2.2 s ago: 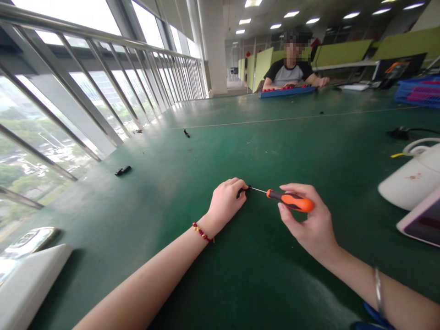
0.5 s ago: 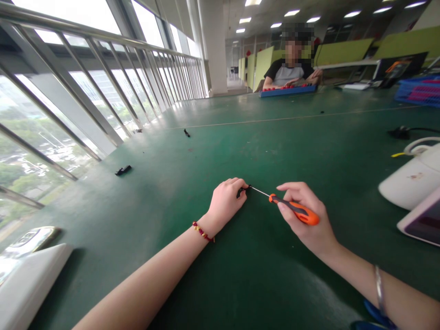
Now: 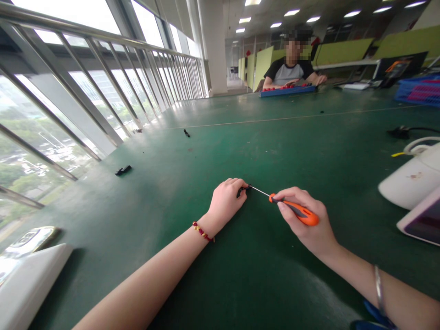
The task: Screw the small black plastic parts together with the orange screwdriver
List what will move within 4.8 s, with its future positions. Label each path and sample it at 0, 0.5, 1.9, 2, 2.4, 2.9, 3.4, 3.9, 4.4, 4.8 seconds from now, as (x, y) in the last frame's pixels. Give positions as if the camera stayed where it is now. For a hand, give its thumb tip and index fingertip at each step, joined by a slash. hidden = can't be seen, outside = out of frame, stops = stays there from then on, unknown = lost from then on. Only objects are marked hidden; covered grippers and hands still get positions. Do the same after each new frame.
right hand: (278, 204)/(276, 205) (279, 202)/(276, 201) (278, 202)/(274, 202) (277, 203)/(273, 203) (274, 210)/(270, 209) (273, 210)/(269, 208) (275, 208)/(274, 201) (275, 209)/(273, 205) (278, 208)/(278, 195) (277, 208)/(277, 196)

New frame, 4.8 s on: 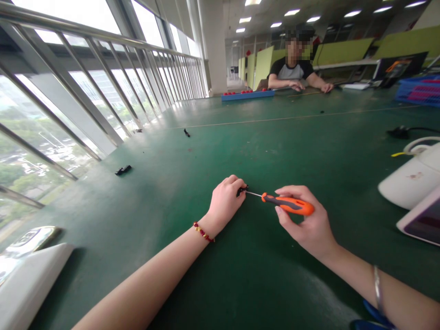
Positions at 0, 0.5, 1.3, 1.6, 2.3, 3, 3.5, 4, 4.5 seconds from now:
orange and black screwdriver: (282, 202) (282, 203) (281, 207) (283, 210) (292, 199) (287, 198) stops
left hand: (241, 192)/(246, 192) (241, 192)/(246, 192) (241, 192)/(246, 191) (241, 192)/(246, 191) (244, 190)/(248, 188) (244, 189)/(246, 189) (244, 190)/(246, 190) (245, 187)/(246, 187) (249, 198)/(250, 198)
right hand: (277, 208)/(277, 196) (276, 209)/(276, 195) (275, 211)/(272, 201) (274, 211)/(271, 204) (286, 199)/(284, 198) (281, 197)/(280, 198) stops

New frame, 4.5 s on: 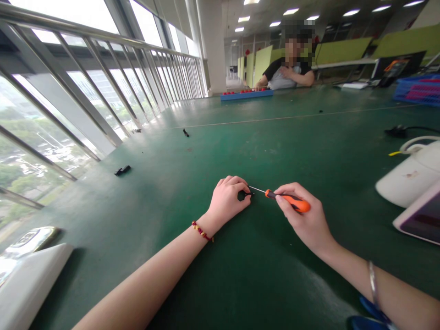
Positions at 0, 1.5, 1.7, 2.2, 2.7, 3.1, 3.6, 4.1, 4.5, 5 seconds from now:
orange and black screwdriver: (283, 198) (283, 196) (276, 193) (277, 193) (278, 193) (276, 195) (277, 194) (275, 196) (274, 196) (271, 197)
small black plastic part: (245, 193) (245, 189) (266, 196) (265, 197) (243, 190) (235, 192) (130, 195) stops
left hand: (247, 197)/(249, 197) (248, 191)/(250, 190) (262, 200)/(265, 195) (264, 201)/(264, 196) (244, 193)/(245, 193) (237, 195)/(239, 195) (133, 198)/(129, 199) (125, 197)/(122, 196) stops
right hand: (277, 197)/(276, 199) (277, 198)/(273, 197) (270, 204)/(264, 194) (270, 201)/(266, 198) (272, 199)/(266, 194) (272, 200)/(267, 197) (271, 201)/(266, 197) (270, 202)/(265, 198) (268, 203)/(264, 200) (267, 205)/(261, 201)

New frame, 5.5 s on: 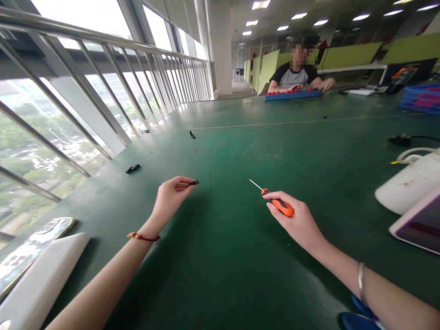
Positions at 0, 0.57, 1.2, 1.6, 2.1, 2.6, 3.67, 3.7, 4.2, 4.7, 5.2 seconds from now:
orange and black screwdriver: (272, 199) (284, 198) (287, 203) (286, 204) (287, 208) stops
small black plastic part: (193, 183) (245, 189) stops
left hand: (195, 186)/(194, 184) (247, 190)/(252, 189) stops
right hand: (268, 206)/(264, 202) (278, 201)/(276, 197) (280, 203)/(281, 204) (281, 203)/(280, 205) (279, 206)/(281, 195) (277, 204)/(277, 202) (275, 208)/(276, 199) (274, 208)/(273, 203) (278, 206)/(278, 201) (278, 207)/(285, 188) (277, 206)/(276, 201)

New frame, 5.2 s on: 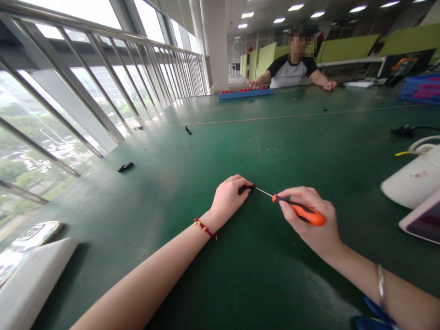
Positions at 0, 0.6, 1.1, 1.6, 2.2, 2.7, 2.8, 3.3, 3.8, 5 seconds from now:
right hand: (281, 203)/(280, 198) (283, 203)/(290, 184) (280, 205)/(280, 198) (276, 207)/(292, 166) (270, 206)/(302, 162) (269, 203)/(287, 165) (270, 201)/(285, 166) (270, 202)/(286, 214) (273, 200)/(280, 196) (278, 200)/(280, 200)

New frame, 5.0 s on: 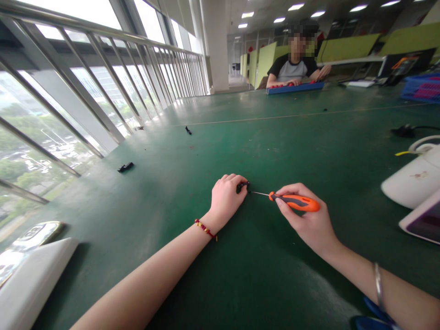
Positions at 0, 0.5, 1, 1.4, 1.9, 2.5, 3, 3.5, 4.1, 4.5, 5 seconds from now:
orange and black screwdriver: (288, 200) (290, 198) (294, 198) (293, 199) (294, 200) (293, 200) (292, 202) (294, 201) (296, 210) stops
small black plastic part: (243, 185) (244, 185) (246, 187) (246, 187) (246, 187) (246, 187) (246, 188) (248, 190) stops
left hand: (245, 187)/(247, 185) (243, 188)/(249, 183) (247, 190)/(250, 187) (248, 189)/(251, 188) (247, 189)/(250, 186) (247, 190)/(250, 190) (247, 190)/(250, 190) (248, 193)/(252, 193) stops
right hand: (277, 200)/(280, 200) (280, 198)/(281, 197) (283, 198)/(285, 196) (282, 198)/(283, 197) (283, 198)/(283, 197) (282, 199)/(283, 198) (280, 201)/(282, 200) (286, 203)/(291, 192) (282, 204)/(286, 195) (282, 203)/(288, 191) (281, 202)/(283, 202)

